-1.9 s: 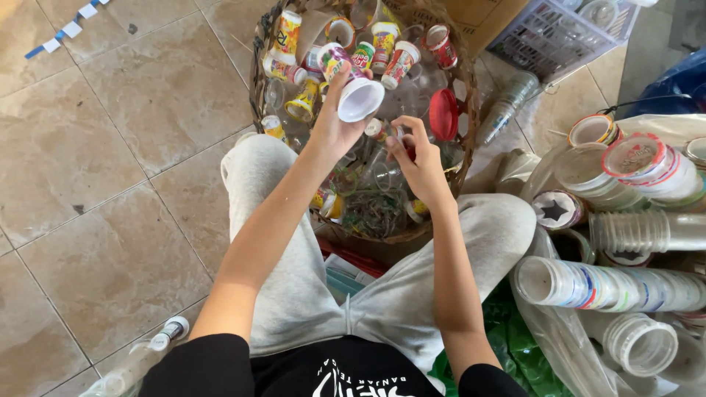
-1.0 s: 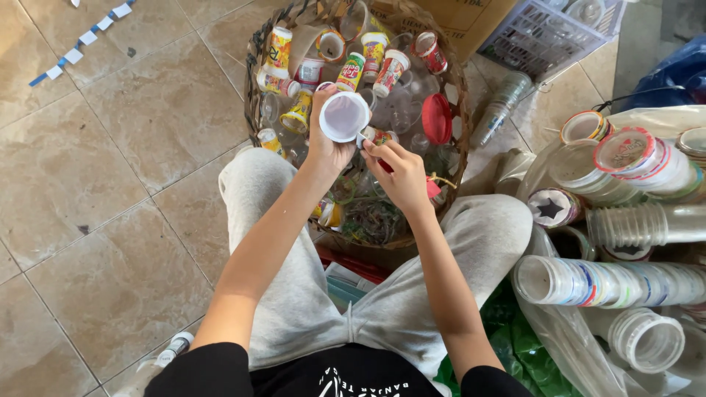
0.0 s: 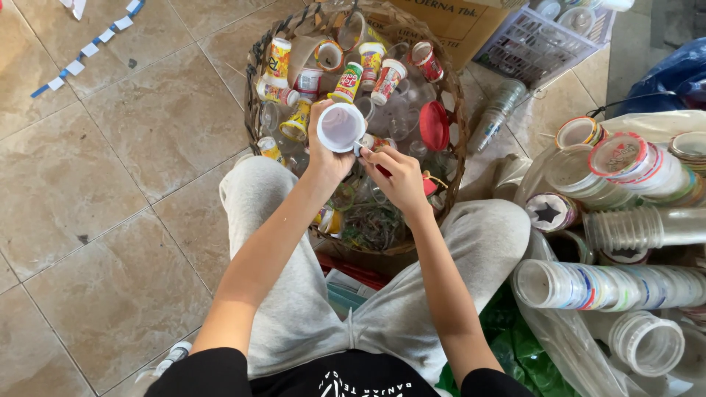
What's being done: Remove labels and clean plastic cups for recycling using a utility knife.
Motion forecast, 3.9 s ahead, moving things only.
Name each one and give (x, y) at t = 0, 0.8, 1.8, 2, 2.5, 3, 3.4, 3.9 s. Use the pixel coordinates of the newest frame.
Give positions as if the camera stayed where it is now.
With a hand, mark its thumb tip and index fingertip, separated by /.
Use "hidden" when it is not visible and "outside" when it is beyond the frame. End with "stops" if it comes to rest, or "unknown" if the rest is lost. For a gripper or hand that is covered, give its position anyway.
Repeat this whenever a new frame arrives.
purple-labeled white plastic cup: (341, 126) (346, 132) (361, 132) (356, 130) (353, 128) (349, 137) (350, 140) (352, 142)
red utility knife: (386, 172) (393, 174) (387, 177) (394, 173) (394, 172) (396, 174) (396, 174) (403, 173)
left hand: (329, 96)/(337, 105) (336, 100)/(339, 116) (364, 104)/(370, 120) (350, 98)/(362, 113) (343, 102)/(349, 110) (339, 101)/(344, 116) (345, 107)/(341, 124) (350, 113)/(342, 128)

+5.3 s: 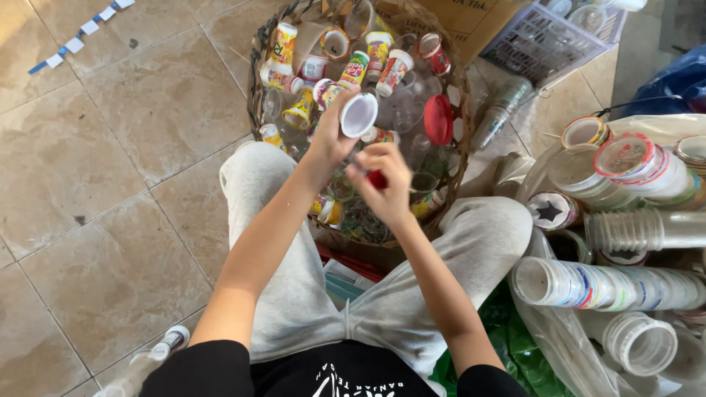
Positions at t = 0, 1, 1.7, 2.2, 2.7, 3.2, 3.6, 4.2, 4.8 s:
purple-labeled white plastic cup: (346, 107) (331, 101) (373, 117) (370, 122) (368, 122) (368, 127) (366, 126) (365, 124) (360, 188)
red utility knife: (376, 178) (347, 202) (401, 159) (400, 168) (406, 159) (405, 160) (406, 162) (401, 166) (393, 221)
left hand: (352, 89)/(351, 94) (344, 81)/(331, 94) (368, 100)/(383, 98) (387, 113)/(378, 112) (392, 108)/(370, 105) (392, 119)/(376, 117) (394, 117)/(379, 116) (391, 115)/(372, 108) (387, 188)/(365, 176)
right hand: (347, 166)/(358, 163) (313, 196)/(317, 192) (379, 139)/(384, 140) (375, 146)/(379, 146) (395, 136)/(391, 149) (388, 138)/(388, 154) (401, 139)/(394, 153) (392, 140)/(388, 151) (388, 205)/(382, 212)

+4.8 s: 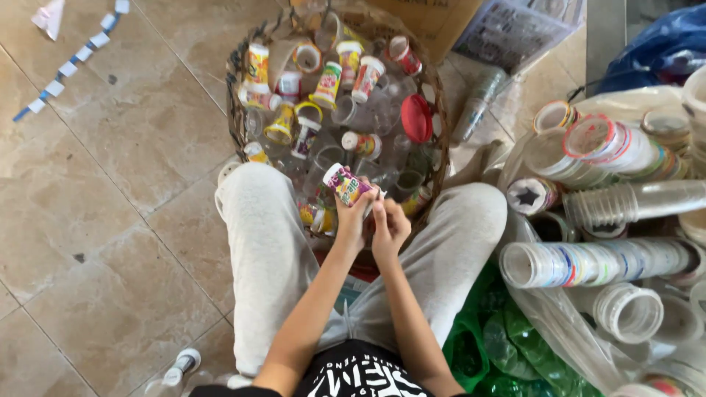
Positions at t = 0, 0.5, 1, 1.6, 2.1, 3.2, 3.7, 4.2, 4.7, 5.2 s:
purple-labeled white plastic cup: (351, 189) (346, 186) (337, 186) (336, 186) (331, 187) (336, 189) (340, 189) (343, 193) (337, 188) (334, 185)
red utility knife: (386, 218) (375, 229) (375, 226) (374, 220) (365, 222) (370, 227) (371, 224) (377, 224) (371, 223) (366, 220)
left hand: (377, 186)/(354, 176) (361, 188)/(344, 165) (357, 188)/(334, 162) (362, 187)/(328, 159) (358, 188)/(323, 163) (366, 192)/(330, 164) (367, 189)/(333, 164) (376, 196)/(339, 169) (365, 189)/(331, 161) (359, 186)/(327, 161)
right hand: (380, 203)/(374, 210) (356, 216)/(357, 219) (357, 211)/(358, 221) (363, 206)/(365, 219) (363, 204)/(365, 218) (373, 200)/(373, 215) (370, 205)/(372, 219) (381, 195)/(378, 207) (366, 203)/(368, 214) (362, 202)/(365, 216)

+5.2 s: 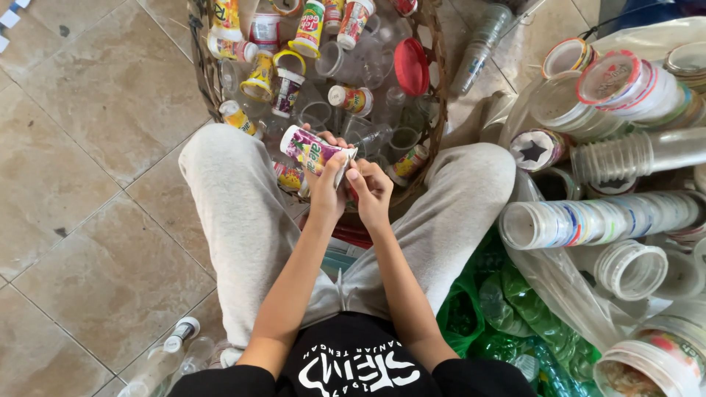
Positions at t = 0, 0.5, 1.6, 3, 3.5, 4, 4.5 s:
purple-labeled white plastic cup: (317, 152) (317, 150) (319, 150) (318, 140) (331, 134) (324, 136) (326, 140)
red utility knife: (354, 187) (352, 182) (356, 184) (365, 184) (371, 196) (368, 198) (370, 187)
left hand: (344, 151)/(309, 125) (339, 149)/(311, 126) (348, 150)/(311, 125) (320, 135)/(317, 130) (313, 128)/(334, 119) (318, 135)/(333, 126) (341, 153)/(332, 139)
right hand: (349, 169)/(352, 184) (346, 164)/(349, 177) (355, 163)/(355, 175) (366, 149)/(362, 164) (373, 164)/(383, 158) (371, 172)/(362, 162) (353, 177)/(351, 168)

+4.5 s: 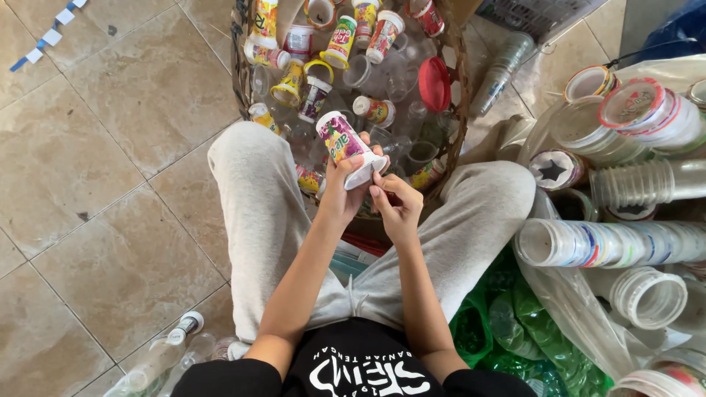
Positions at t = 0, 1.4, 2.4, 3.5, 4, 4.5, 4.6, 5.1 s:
red utility knife: (388, 196) (390, 187) (420, 198) (398, 196) (388, 196) stops
left hand: (362, 161)/(354, 147) (370, 159)/(345, 141) (377, 166)/(339, 141) (353, 151)/(352, 139) (358, 155)/(355, 144) (356, 153)/(355, 144) (359, 154)/(355, 144) (373, 165)/(358, 148)
right hand: (371, 185)/(370, 177) (379, 177)/(379, 166) (476, 177)/(446, 183) (397, 193)/(392, 169) (369, 194)/(395, 161) (360, 194)/(374, 194) (360, 194)/(375, 193) (363, 191)/(381, 200)

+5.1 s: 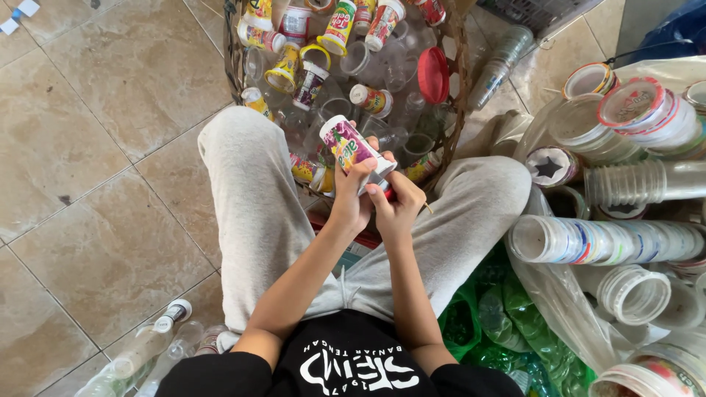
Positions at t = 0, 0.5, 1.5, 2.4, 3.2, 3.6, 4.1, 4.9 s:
purple-labeled white plastic cup: (354, 151) (346, 153) (343, 151) (346, 152) (345, 152) (345, 147) (322, 157) (320, 164)
red utility knife: (388, 191) (389, 184) (385, 184) (386, 174) (388, 176) (385, 182) (378, 193) (378, 193)
left hand: (374, 158)/(358, 140) (372, 162)/(346, 125) (369, 160)/(343, 127) (373, 162)/(348, 129) (373, 161)/(350, 130) (366, 154)/(349, 128) (349, 151)/(305, 126) (341, 158)/(302, 137)
right hand: (364, 184)/(381, 194) (375, 176)/(380, 189) (369, 176)/(377, 189) (375, 173)/(381, 190) (377, 173)/(379, 188) (368, 174)/(379, 191) (357, 194)/(376, 200) (360, 195)/(371, 200)

